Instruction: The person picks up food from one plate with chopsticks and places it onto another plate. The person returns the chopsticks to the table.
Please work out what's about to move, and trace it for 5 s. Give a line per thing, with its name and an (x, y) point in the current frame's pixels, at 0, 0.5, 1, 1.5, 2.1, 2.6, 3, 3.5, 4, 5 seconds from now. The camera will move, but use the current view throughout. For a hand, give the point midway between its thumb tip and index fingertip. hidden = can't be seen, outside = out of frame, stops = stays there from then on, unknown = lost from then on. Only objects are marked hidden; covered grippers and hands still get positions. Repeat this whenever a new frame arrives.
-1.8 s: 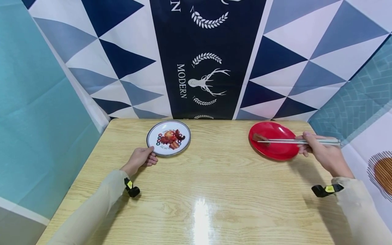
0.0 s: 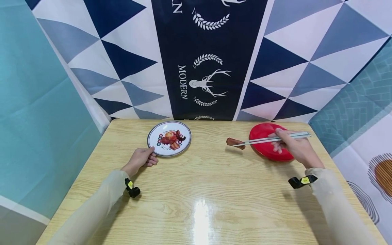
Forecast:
pair of pale green chopsticks: (271, 140) (265, 139) (260, 137) (252, 135) (242, 131) (238, 131) (231, 131) (223, 132) (214, 133) (197, 136)
brown piece of meat: (236, 144) (230, 143) (226, 141) (220, 140) (211, 135) (207, 136) (202, 139) (195, 140) (187, 140) (171, 141)
right hand: (280, 135) (274, 134) (268, 133) (262, 130) (251, 125) (246, 124) (240, 125) (231, 126) (222, 126) (205, 129)

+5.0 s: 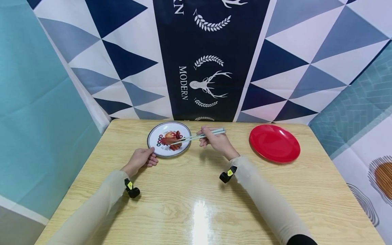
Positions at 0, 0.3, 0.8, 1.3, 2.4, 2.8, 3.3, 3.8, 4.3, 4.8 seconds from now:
pair of pale green chopsticks: (197, 137) (192, 139) (188, 141) (186, 142) (189, 142) stops
brown piece of meat: (171, 142) (168, 143) (165, 144) (164, 143) (163, 145) (162, 147) stops
right hand: (205, 130) (200, 132) (195, 135) (192, 137) (196, 138) stops

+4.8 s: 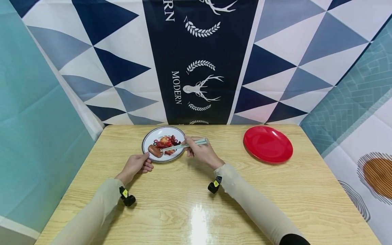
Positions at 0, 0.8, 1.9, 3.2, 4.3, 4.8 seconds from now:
pair of pale green chopsticks: (185, 146) (197, 146) (226, 145) (244, 154) (237, 160) (231, 169)
right hand: (190, 141) (202, 142) (232, 143) (248, 154) (239, 163) (233, 174)

